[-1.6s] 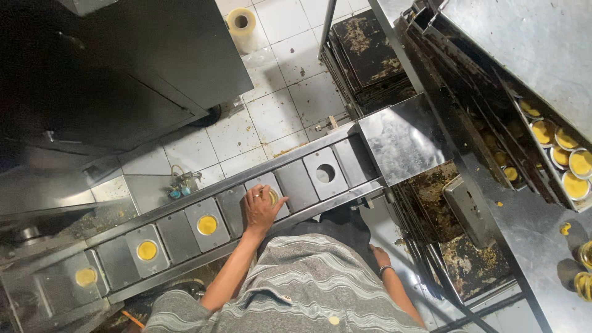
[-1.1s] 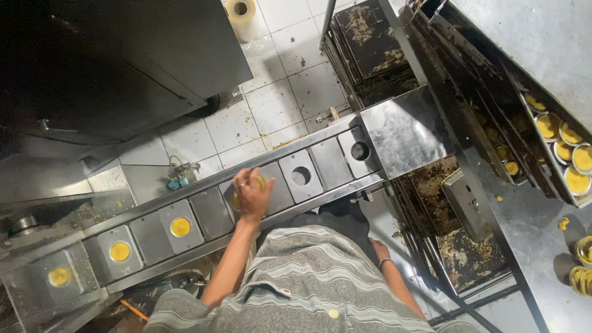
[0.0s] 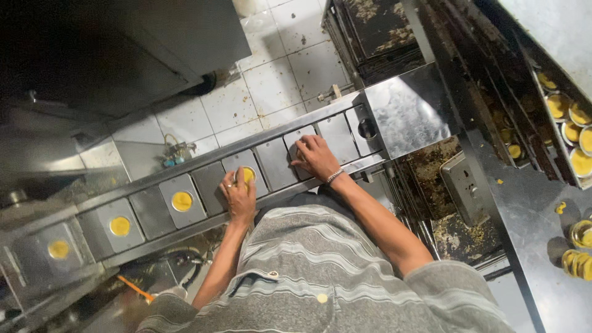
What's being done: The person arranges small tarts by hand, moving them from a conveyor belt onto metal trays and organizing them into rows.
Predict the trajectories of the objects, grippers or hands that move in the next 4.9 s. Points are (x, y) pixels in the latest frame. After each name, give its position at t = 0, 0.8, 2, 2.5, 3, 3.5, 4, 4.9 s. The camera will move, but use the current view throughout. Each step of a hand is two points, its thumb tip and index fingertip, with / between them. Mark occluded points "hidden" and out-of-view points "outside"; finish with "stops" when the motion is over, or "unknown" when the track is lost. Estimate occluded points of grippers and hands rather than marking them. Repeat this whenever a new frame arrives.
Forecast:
stack of tart tins with dough: (239, 179) (242, 180) (249, 182) (249, 178) (276, 166) (317, 150) hidden hidden
stack of tart tins with dough: (302, 154) (322, 150) (330, 153) (300, 154) hidden hidden hidden hidden
left hand: (252, 182)/(242, 170) (254, 176)/(244, 165) (265, 183)/(253, 167) (266, 178)/(256, 165) (292, 178)/(283, 158) (331, 162)/(326, 138) (369, 150)/(367, 128) outside
right hand: (288, 166)/(293, 144) (315, 148)/(316, 139) (320, 156)/(329, 142) (281, 163)/(292, 132) (325, 169)/(336, 148) (398, 212)/(410, 205) (520, 218)/(526, 212) outside

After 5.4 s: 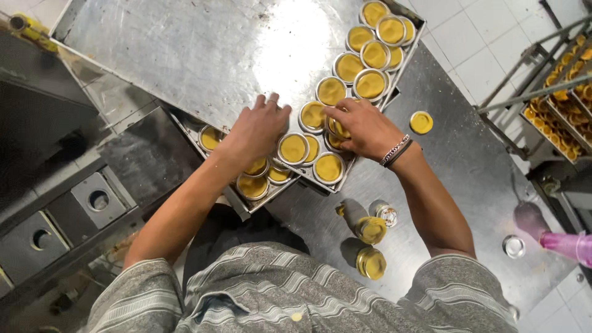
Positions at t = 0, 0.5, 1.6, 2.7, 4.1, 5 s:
stack of tart tins with dough: (279, 132) (282, 128) (300, 145) (320, 131) (343, 75) (312, 61)
stack of tart tins with dough: (339, 127) (314, 121) (308, 88) (370, 84) (370, 61) (368, 78)
left hand: (274, 139)/(284, 116) (283, 153)/(288, 128) (305, 168)/(295, 132) (321, 154)/(332, 133) (342, 96)/(344, 65) (369, 44)/(375, 23)
right hand: (345, 151)/(326, 116) (334, 136)/(307, 120) (304, 116)/(289, 77) (358, 105)/(363, 73) (366, 93)/(366, 53) (360, 101)/(376, 66)

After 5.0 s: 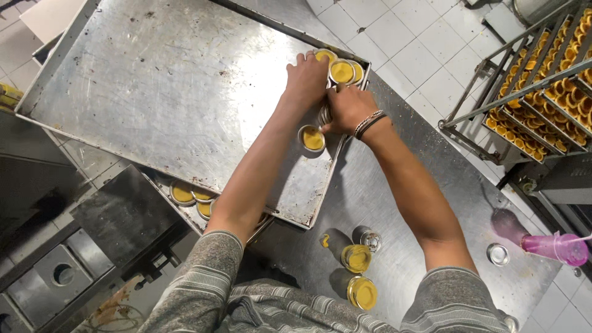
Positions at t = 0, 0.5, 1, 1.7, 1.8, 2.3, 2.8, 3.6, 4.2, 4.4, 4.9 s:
stack of tart tins with dough: (269, 107) (245, 102) (65, 304) outside outside outside outside outside outside outside outside
stack of tart tins with dough: (327, 114) (322, 126) (298, 144) (53, 288) (51, 293) (12, 321) (14, 301) (65, 282) (51, 296) (43, 301) (1, 321)
left hand: (323, 83)/(325, 65) (260, 119)/(263, 96) (37, 322)/(78, 275) outside outside outside outside outside outside outside outside
right hand: (322, 135)/(332, 102) (319, 151)/(319, 120) (303, 164)/(309, 140) (67, 311)/(45, 283) (62, 297)/(42, 289) (21, 327)/outside outside/(15, 289) (48, 276)/(65, 267) (60, 303)/(44, 293) (50, 306)/(38, 297) outside

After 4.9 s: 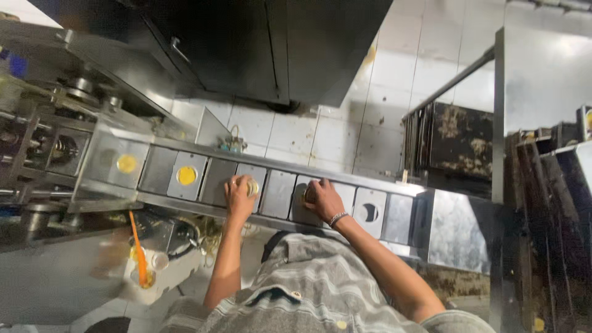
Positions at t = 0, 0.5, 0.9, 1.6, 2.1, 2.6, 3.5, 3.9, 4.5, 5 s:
stack of tart tins with dough: (249, 187) (221, 180) (172, 186) (287, 190) (258, 187) (230, 187) (257, 212) (265, 212) stops
stack of tart tins with dough: (311, 195) (343, 198) (371, 207) (349, 209) hidden hidden hidden hidden hidden hidden
left hand: (258, 200)/(251, 182) (229, 183)/(216, 172) (175, 173)/(163, 176) (303, 204)/(299, 186) (271, 193)/(271, 182) (242, 178)/(230, 176) (254, 198)/(271, 198) (265, 193)/(282, 200) stops
right hand: (305, 209)/(311, 188) (336, 189)/(337, 188) (372, 189)/(370, 198) (346, 221)/(351, 197) (336, 195)/(321, 184) (320, 208)/(302, 191) (344, 169)/(346, 177) unknown

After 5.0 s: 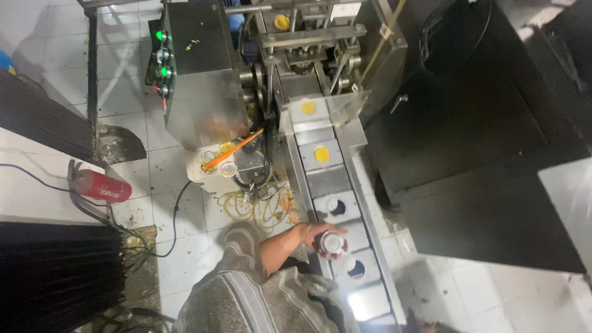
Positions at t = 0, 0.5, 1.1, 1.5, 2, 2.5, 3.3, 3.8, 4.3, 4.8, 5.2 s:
stack of tart tins with dough: (332, 243) (329, 202) (344, 210) (337, 179) (336, 227) (363, 265) (343, 221) (356, 253) (365, 280) (369, 265) (357, 242)
stack of tart tins with dough: hidden (398, 323) (383, 298) (354, 246) (370, 287) (377, 332) (383, 321) outside outside (383, 332) outside
left hand: (351, 235)/(354, 255) (340, 209)/(335, 200) (337, 225)/(353, 213) (346, 196)/(343, 177) (344, 218)/(342, 222) (359, 282)/(369, 266) (351, 237)/(352, 219) (355, 268)/(365, 252) (368, 298)/(377, 281) (367, 284)/(383, 278) (359, 255)/(368, 239)
right hand: (448, 288)/(440, 294) (421, 320)/(408, 318) (367, 291)/(385, 293) (342, 253)/(356, 238) (360, 281)/(372, 282) (358, 319)/(386, 330) (379, 308)/(385, 313) outside outside (370, 322)/(395, 330) (369, 326)/outside

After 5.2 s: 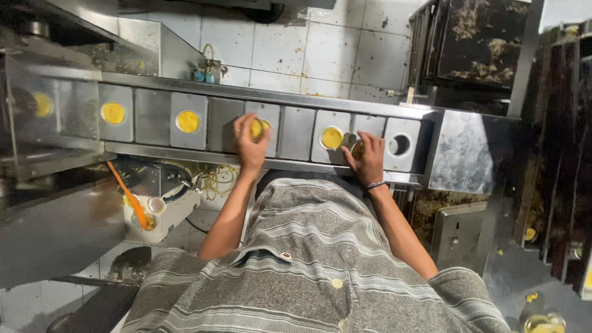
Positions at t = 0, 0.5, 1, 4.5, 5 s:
left hand: (272, 132)/(257, 116) (265, 127)/(245, 113) (273, 138)/(255, 120) unknown
right hand: (342, 150)/(358, 134) (345, 145)/(367, 125) (359, 147)/(376, 135) outside outside

